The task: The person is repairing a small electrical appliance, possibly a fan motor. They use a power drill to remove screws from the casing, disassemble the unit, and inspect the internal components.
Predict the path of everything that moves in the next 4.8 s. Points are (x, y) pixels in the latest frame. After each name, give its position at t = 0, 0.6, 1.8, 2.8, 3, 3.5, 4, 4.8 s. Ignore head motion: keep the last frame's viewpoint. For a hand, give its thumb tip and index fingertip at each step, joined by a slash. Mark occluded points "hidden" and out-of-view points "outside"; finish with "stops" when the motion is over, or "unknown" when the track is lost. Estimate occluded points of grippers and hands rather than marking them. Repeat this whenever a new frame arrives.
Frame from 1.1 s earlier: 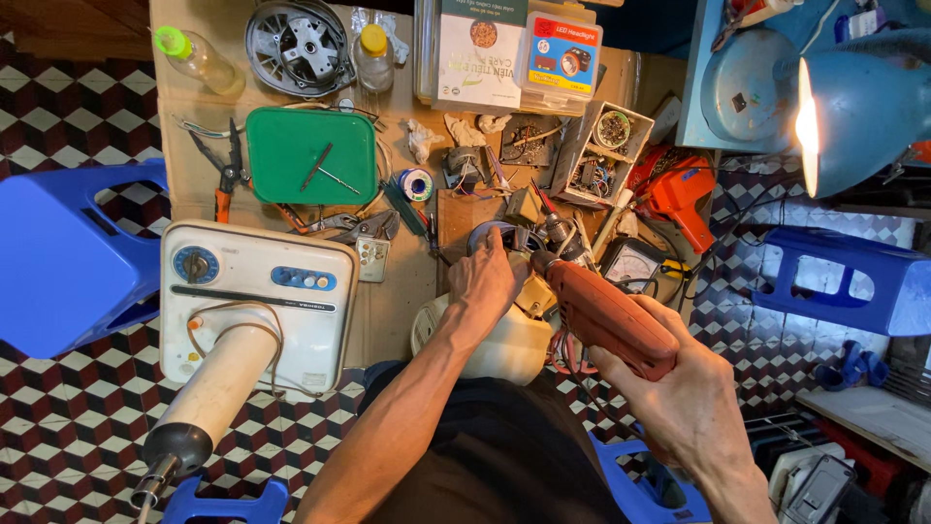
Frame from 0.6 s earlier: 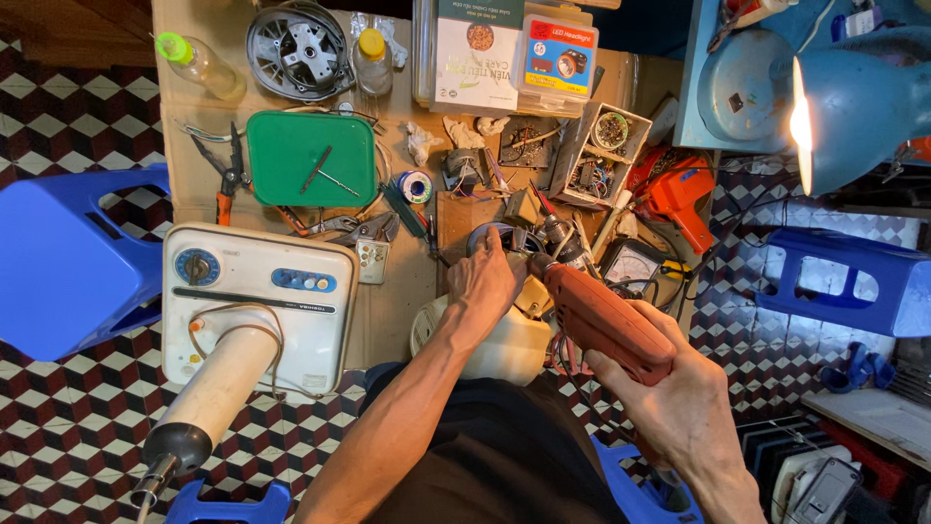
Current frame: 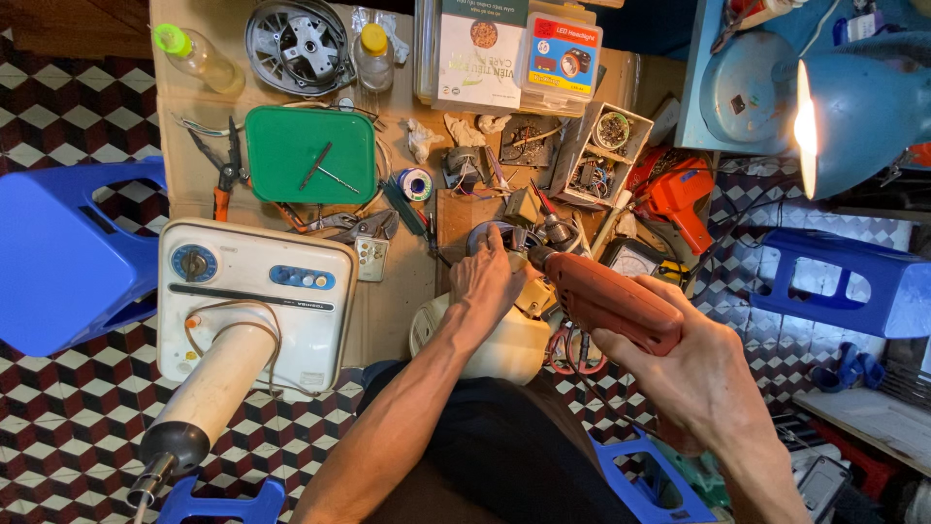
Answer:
red corded power drill: (611, 304) (600, 296) (632, 311) (663, 348) (649, 307) (627, 226) (606, 206) (596, 213)
cream fan motor housing: (496, 339) (500, 340) (515, 336) (501, 344) (504, 343) (519, 343) (521, 333) (497, 333)
left hand: (528, 273)/(485, 226) (518, 313)/(472, 254) (539, 325)/(498, 289) (523, 324)/(482, 288) (530, 323)/(485, 289) (547, 325)/(493, 289) (540, 318)/(488, 277) (482, 269)/(470, 279)
right hand: (597, 335)/(634, 282) (586, 327)/(621, 258) (628, 343)/(656, 289) (687, 366)/(679, 336) (675, 322)/(655, 297) (655, 226)/(626, 215) (630, 213)/(624, 198) (552, 299)/(540, 300)

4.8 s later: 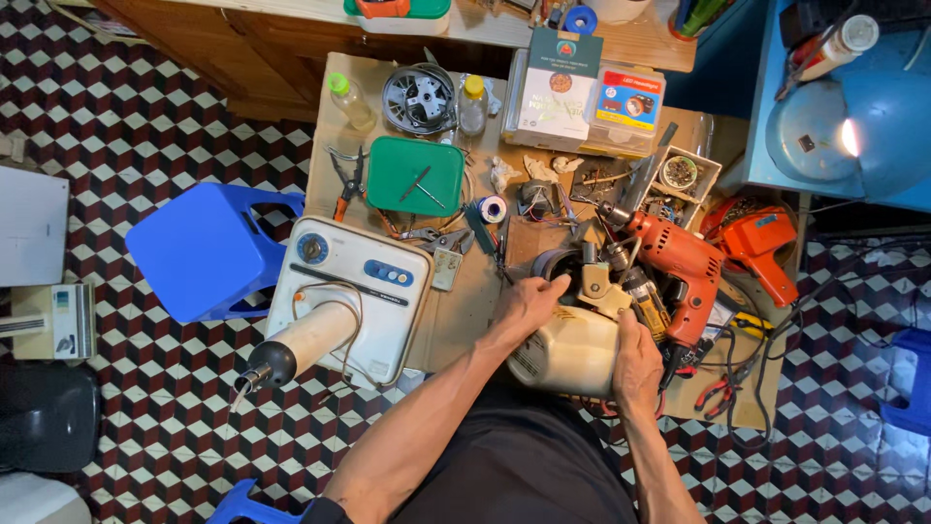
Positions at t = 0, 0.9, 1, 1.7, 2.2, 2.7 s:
left hand: (565, 281)/(553, 297) (522, 307)/(532, 311) (533, 301)/(539, 303) (583, 275)/(570, 257) (605, 258)/(594, 258) (595, 282)/(586, 259)
right hand: (630, 312)/(619, 321) (649, 309)/(623, 327) (646, 305)/(622, 324) (661, 302)/(638, 326) (657, 295)/(634, 315) (647, 292)/(628, 320)

